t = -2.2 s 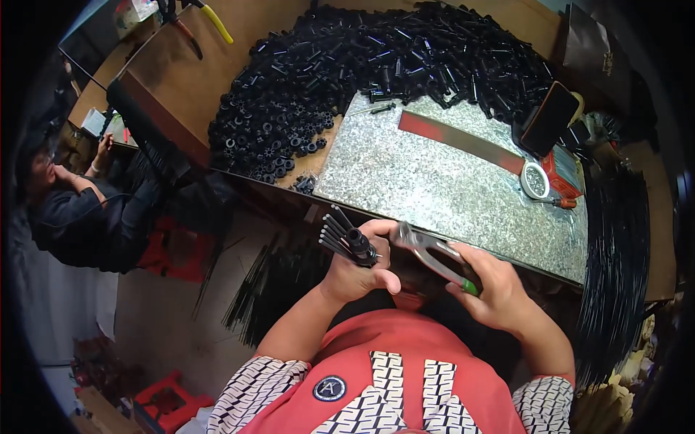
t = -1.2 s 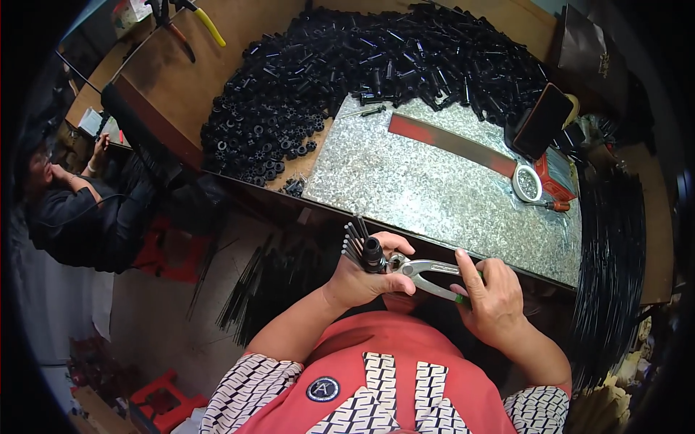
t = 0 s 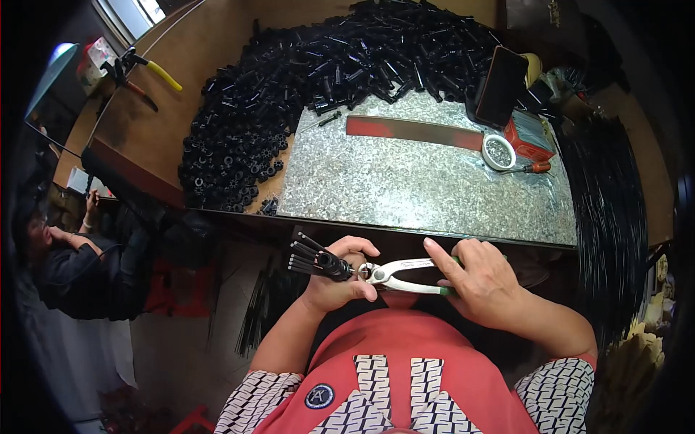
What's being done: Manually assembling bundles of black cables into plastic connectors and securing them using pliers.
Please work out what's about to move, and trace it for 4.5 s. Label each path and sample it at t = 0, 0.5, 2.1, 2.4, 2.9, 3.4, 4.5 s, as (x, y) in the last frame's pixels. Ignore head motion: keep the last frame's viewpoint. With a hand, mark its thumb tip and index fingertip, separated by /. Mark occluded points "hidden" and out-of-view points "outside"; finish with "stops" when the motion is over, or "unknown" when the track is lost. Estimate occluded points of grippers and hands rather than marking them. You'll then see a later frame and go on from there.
green-handled metal pliers: (408, 276) (416, 288) (462, 222) stops
black rod bundle with connector: (320, 260) (334, 276) (268, 248) (441, 284) (427, 240) (397, 259) (414, 263)
left hand: (378, 297)/(374, 250) (392, 302)/(383, 281) (176, 230)/(229, 207) (303, 227)/(378, 229) (411, 256)/(392, 191) (395, 211)/(387, 203) (464, 228)/(429, 205)
right hand: (450, 284)/(430, 241) (462, 292)/(435, 261) (407, 336)/(393, 311) (477, 333)/(467, 267) (398, 290)/(412, 281) (393, 300)/(397, 271) (421, 246)/(432, 230)

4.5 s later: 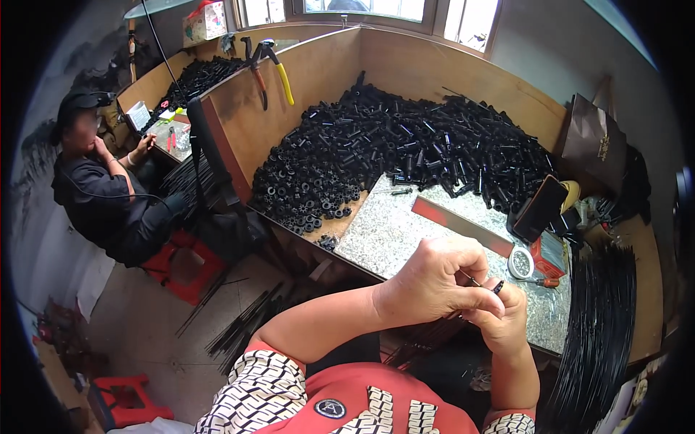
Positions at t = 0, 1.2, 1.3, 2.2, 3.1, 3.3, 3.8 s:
black rod bundle with connector: (451, 320) (461, 310) (465, 305) (450, 297) (453, 303) stops
black plastic ring connector: hidden hidden (382, 204) (453, 241) (456, 248) (455, 249) (460, 261)
left hand: (493, 304)/(476, 283) (357, 211)/(353, 203) (381, 215)/(374, 206) (443, 257)/(456, 232) (449, 262)/(461, 239) (445, 260)/(458, 240) (445, 270)/(460, 254)
right hand: (457, 311)/(467, 302) (475, 292)/(476, 291) (471, 288)/(471, 287) (457, 272)/(451, 268) (449, 274)/(443, 279) (451, 272)/(442, 281) (450, 280)/(443, 288)

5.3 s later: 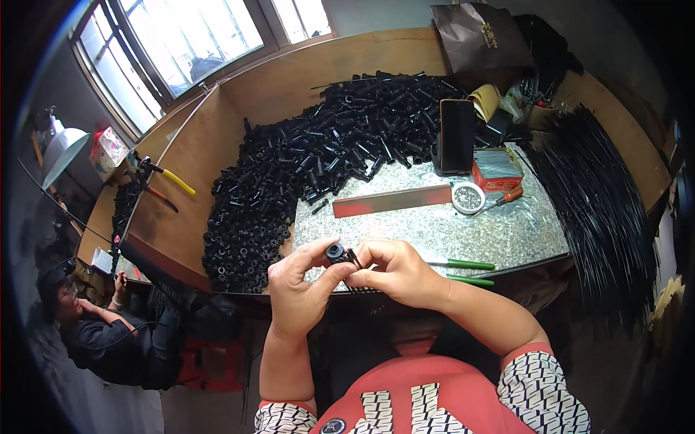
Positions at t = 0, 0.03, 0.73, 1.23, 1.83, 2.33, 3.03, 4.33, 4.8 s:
green-handled metal pliers: (446, 270) (446, 270) (446, 270) (446, 270) (446, 270) (433, 266) (423, 257) (422, 338) (408, 326)
black rod bundle with connector: (356, 277) (356, 277) (339, 282) (327, 287) (311, 292) (320, 291) (351, 304) (368, 326) (360, 319)
black plastic ring connector: (336, 253) (337, 254) (326, 275) (317, 282) (299, 286) (311, 289) (349, 301) (364, 323) (357, 317)
left hand: (347, 265)/(336, 241) (347, 267)/(336, 243) (349, 268)/(332, 264) (332, 272)/(322, 270) (316, 278)/(294, 252) (329, 277)/(301, 249) (366, 290)/(338, 261) (390, 356)/(389, 309) (388, 347)/(383, 309)
right hand: (351, 278)/(357, 273) (352, 278)/(358, 274) (345, 284)/(350, 278) (338, 293)/(346, 288) (373, 305)/(368, 289) (450, 282)/(461, 268) (447, 286)/(459, 276) (455, 361)/(456, 352) (454, 338)/(450, 332)

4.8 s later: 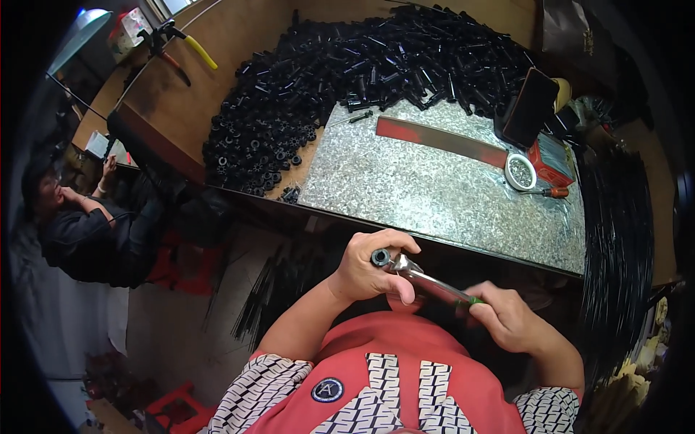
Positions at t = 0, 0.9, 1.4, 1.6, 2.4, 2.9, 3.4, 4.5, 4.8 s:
green-handled metal pliers: (437, 288) (439, 274) (432, 278) (431, 276) (512, 151) (500, 147) (460, 248) (445, 262) (444, 272)
black rod bundle with connector: (383, 261) (391, 261) (385, 257) (385, 257) (370, 267) (369, 265) (393, 264) (388, 265) (385, 265)
left hand: (410, 306)/(410, 257) (420, 305)/(415, 254) (414, 299)/(409, 255) (417, 293)/(408, 252) (418, 292)/(395, 231) (417, 289)/(392, 228) (436, 292)/(410, 224) (429, 284)/(400, 224) (425, 297)/(399, 219)
right hand: (469, 316)/(467, 307) (478, 298)/(466, 256) (447, 304)/(446, 283) (443, 298)/(452, 286) (528, 175)/(533, 175) (526, 173)/(527, 170) (416, 260)/(418, 256) (405, 272)/(406, 253) (399, 276)/(405, 257)

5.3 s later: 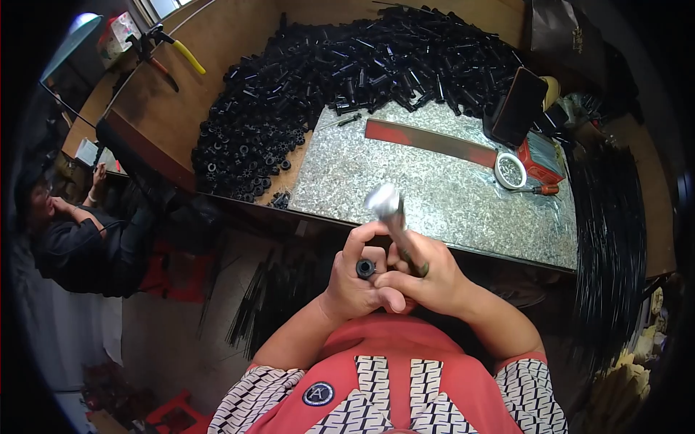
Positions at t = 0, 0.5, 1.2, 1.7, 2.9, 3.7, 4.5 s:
green-handled metal pliers: (400, 233) (411, 277) (417, 265) (418, 268) (449, 249) (450, 210) (457, 213)
black rod bundle with connector: (366, 270) (351, 259) (359, 257) (362, 256) (264, 251) (263, 293) hidden
black plastic ring connector: (365, 268) (348, 256) (357, 254) (360, 254) (202, 231) (271, 258) hidden
left hand: (405, 313)/(384, 227) (394, 300)/(369, 217) (408, 277)/(376, 218) (412, 275)/(374, 218) (178, 262)/(207, 180) (270, 249)/(279, 246) (339, 264)/(324, 241)
right hand: (385, 280)/(401, 262) (449, 289)/(435, 251) (464, 271)/(449, 238) (464, 278)/(447, 241) (469, 279)/(468, 232) (481, 238)/(495, 211) (622, 238)/(638, 234)

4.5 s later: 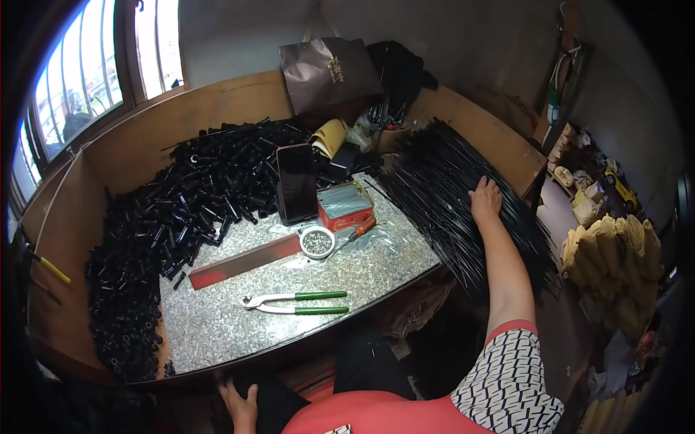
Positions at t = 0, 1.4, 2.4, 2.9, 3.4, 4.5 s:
bunch of loose black rods: hidden (489, 152) (200, 231) (144, 288) (153, 296) (165, 296)
left hand: (253, 389)/(230, 378) (271, 388)/(244, 375) (275, 281)/(168, 249) (153, 271)/(115, 265) (159, 277)/(153, 268) (182, 278)/(178, 263)
right hand: (473, 192)/(486, 175) (498, 160)/(499, 156) (254, 233)/(254, 222) (246, 299)/(221, 274) (284, 358)/(269, 331) (303, 325)/(283, 314)

